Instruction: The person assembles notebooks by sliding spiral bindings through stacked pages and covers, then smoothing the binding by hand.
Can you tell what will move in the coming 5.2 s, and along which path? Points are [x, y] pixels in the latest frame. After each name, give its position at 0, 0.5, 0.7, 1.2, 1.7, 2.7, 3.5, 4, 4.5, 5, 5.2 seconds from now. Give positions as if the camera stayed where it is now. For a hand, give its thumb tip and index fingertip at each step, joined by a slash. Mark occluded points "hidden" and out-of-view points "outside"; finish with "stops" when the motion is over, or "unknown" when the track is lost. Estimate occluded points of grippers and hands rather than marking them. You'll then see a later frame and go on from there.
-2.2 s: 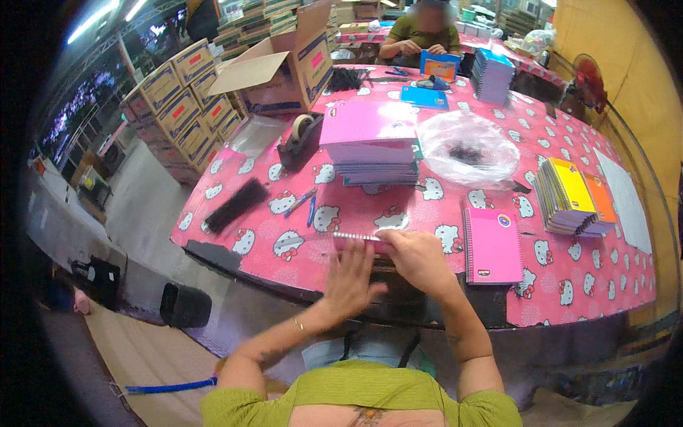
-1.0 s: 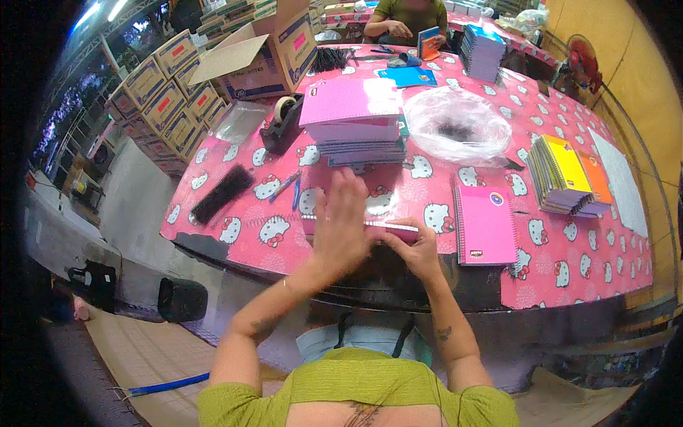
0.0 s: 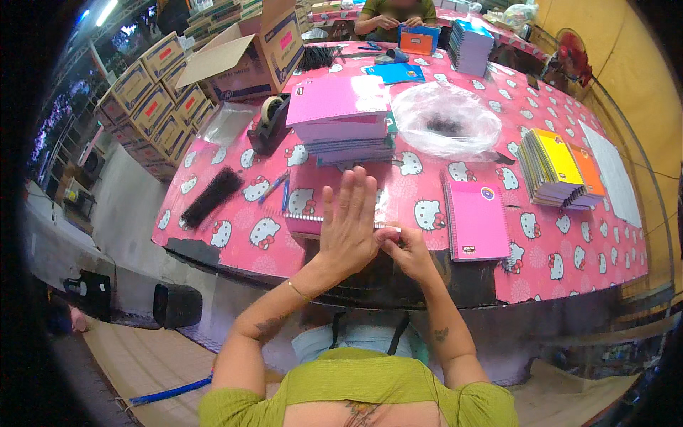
pink notebook: [344, 227] [338, 230] [339, 231] [344, 233] [490, 197] [475, 220] stops
pink notebook: [338, 100] [338, 100] [338, 100] [338, 100] [338, 100] [392, 207] [353, 231] [382, 229] stops
black spiral coil: [331, 220] [336, 225] [337, 225] [342, 227] [460, 203] hidden [445, 221] stops
black spiral coil: hidden hidden hidden hidden hidden hidden hidden hidden [295, 231] [300, 244] [303, 242]
left hand: [392, 244]/[367, 195] [384, 241]/[377, 216] [381, 234]/[380, 224] [358, 239]/[368, 226] [322, 155]/[326, 143] [352, 190]/[374, 171] [310, 236]/[299, 211] [232, 194]/[228, 190] [290, 214]/[291, 203] [306, 235]/[302, 224] [308, 232]/[305, 219]
right hand: [378, 242]/[374, 228] [379, 242]/[375, 227] [400, 233]/[394, 226] [389, 226]/[395, 220] [485, 246]/[485, 221] [413, 230]/[422, 210] [373, 245]/[395, 213] [410, 233]/[432, 204] [328, 229]/[327, 216] [325, 226]/[326, 221] [326, 232]/[327, 222]

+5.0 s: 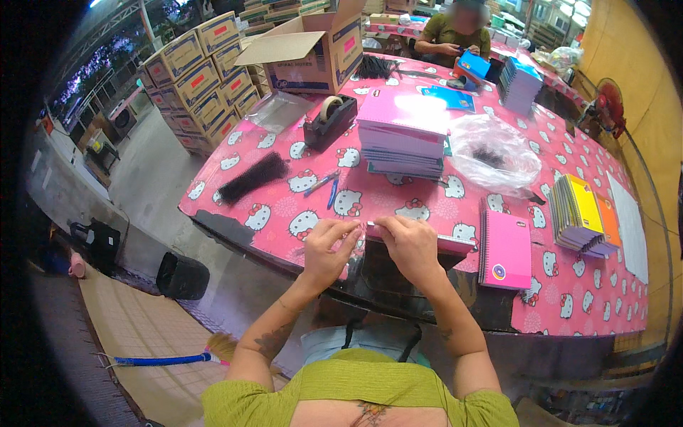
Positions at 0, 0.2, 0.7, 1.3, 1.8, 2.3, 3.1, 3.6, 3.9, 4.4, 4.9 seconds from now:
pink notebook: [425, 239] [424, 239] [425, 240] [421, 237] [416, 237] [417, 242] [407, 238] [397, 235] [393, 233] stops
black spiral coil: [350, 241] [353, 240] [360, 238] [353, 220] [363, 224] [372, 228] [379, 227] stops
left hand: [357, 233]/[356, 222] [360, 231]/[360, 218] [371, 232]/[374, 218] [392, 268]/[372, 226] [399, 272]/[386, 229] [405, 293]/[401, 250] [418, 287]/[413, 245] [416, 295]/[412, 250] [427, 269]/[416, 220] [428, 285]/[425, 241] [423, 244]/[425, 237]
right hand: [378, 229]/[380, 224] [379, 234]/[381, 226] [386, 234]/[388, 222] [399, 233]/[399, 228] [420, 241]/[412, 228] [442, 246]/[454, 224] [426, 248]/[425, 237] [418, 252]/[412, 241] [412, 251]/[407, 239] [413, 252]/[408, 242] [440, 244]/[436, 239]

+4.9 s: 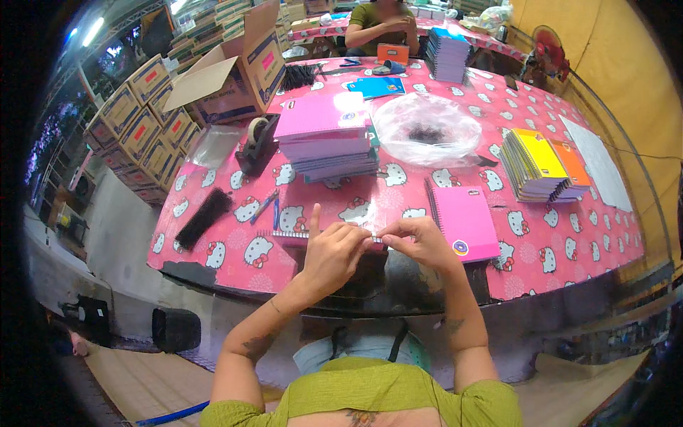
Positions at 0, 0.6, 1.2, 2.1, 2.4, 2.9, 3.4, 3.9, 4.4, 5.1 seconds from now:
pink notebook: [326, 240] [322, 244] [480, 215] [470, 222] stops
pink notebook: [321, 115] [321, 115] [321, 115] [352, 167] [361, 230] [334, 245] [334, 239] [334, 239] [350, 242] [350, 243]
black spiral coil: [324, 236] [320, 240] [368, 233] [438, 220] stops
black spiral coil: hidden hidden hidden hidden hidden hidden hidden hidden [273, 239] [282, 256]
left hand: [368, 243]/[368, 236] [359, 251]/[364, 240] [308, 177]/[312, 162] [324, 162]/[334, 144] [335, 222]/[347, 206] [269, 238]/[265, 218] [213, 222]/[209, 212] [212, 216]/[208, 209] [274, 244]/[268, 216] [281, 253]/[280, 240]
right hand: [386, 239]/[381, 235] [373, 237]/[378, 234] [494, 218]/[502, 199] [410, 224]/[440, 188] [382, 248]/[387, 234] [359, 254]/[377, 223] [461, 266]/[461, 242] [451, 263]/[458, 231] [316, 244]/[305, 233] [310, 248]/[305, 239]

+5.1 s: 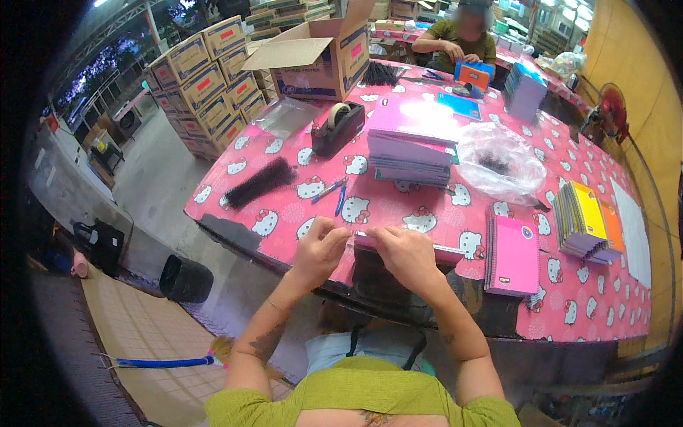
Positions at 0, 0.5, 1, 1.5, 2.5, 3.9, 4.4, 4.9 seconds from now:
black spiral coil: [346, 242] [357, 236] [359, 233] [359, 230] [352, 231] [371, 227] [375, 229] [378, 229]
left hand: [345, 239]/[349, 227] [364, 239]/[366, 226] [369, 232]/[359, 226] [376, 236]/[368, 203] [399, 270]/[382, 224] [428, 272]/[421, 222] [425, 256]/[423, 229] [437, 263]/[426, 212]
right hand: [377, 242]/[374, 232] [379, 243]/[379, 230] [395, 245]/[392, 236] [394, 242]/[392, 236] [412, 249]/[405, 236] [431, 262]/[427, 250] stops

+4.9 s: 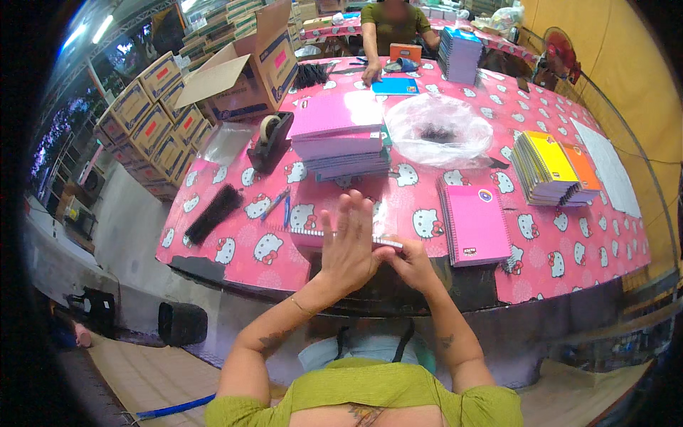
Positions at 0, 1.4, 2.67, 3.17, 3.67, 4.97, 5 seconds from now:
pink notebook: [346, 240] [345, 240] [469, 222] stops
pink notebook: [336, 113] [336, 113] [331, 113] [328, 117] [374, 227] [365, 230] [365, 230]
black spiral coil: [318, 233] [342, 236] [441, 225] stops
left hand: [389, 250]/[361, 203] [381, 250]/[381, 242] [318, 139]/[319, 127] [309, 127]/[314, 113] [329, 216]/[340, 201] [257, 221]/[238, 198] [243, 217]/[221, 192]
right hand: [379, 253]/[374, 241] [397, 242]/[400, 238] [534, 342]/[569, 313] unknown

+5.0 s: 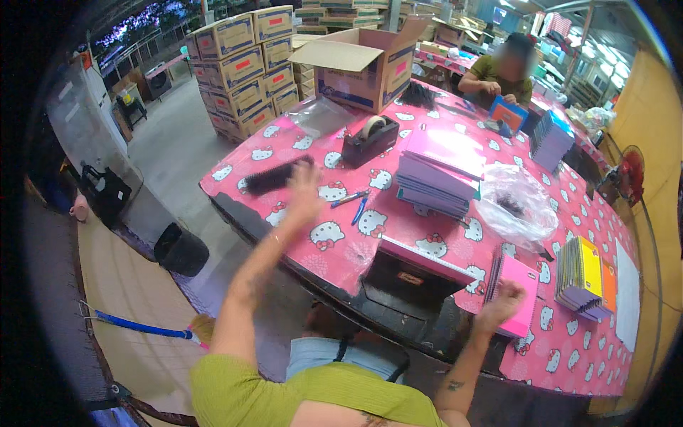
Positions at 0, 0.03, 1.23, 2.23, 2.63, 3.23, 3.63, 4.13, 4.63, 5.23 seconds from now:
black spiral coil: hidden hidden [355, 250] [363, 256] [364, 248] [366, 248] [374, 241] [377, 242] [383, 238] [371, 232]
left hand: [327, 205]/[319, 175] [314, 194]/[304, 161] [350, 231]/[351, 213] [373, 246]/[373, 239] [370, 228]/[368, 226] [377, 236]/[373, 235] [383, 241]/[385, 234] [382, 249]/[383, 236] [392, 241]/[389, 232] [397, 282]/[385, 240]
right hand: [502, 284]/[505, 279] [519, 287]/[517, 286] [389, 244]/[389, 236] [395, 245]/[396, 236] [393, 245]/[395, 239] [393, 247]/[394, 240] [396, 247]/[400, 237] [392, 248]/[396, 242] [408, 254]/[408, 244] [411, 254]/[409, 244]

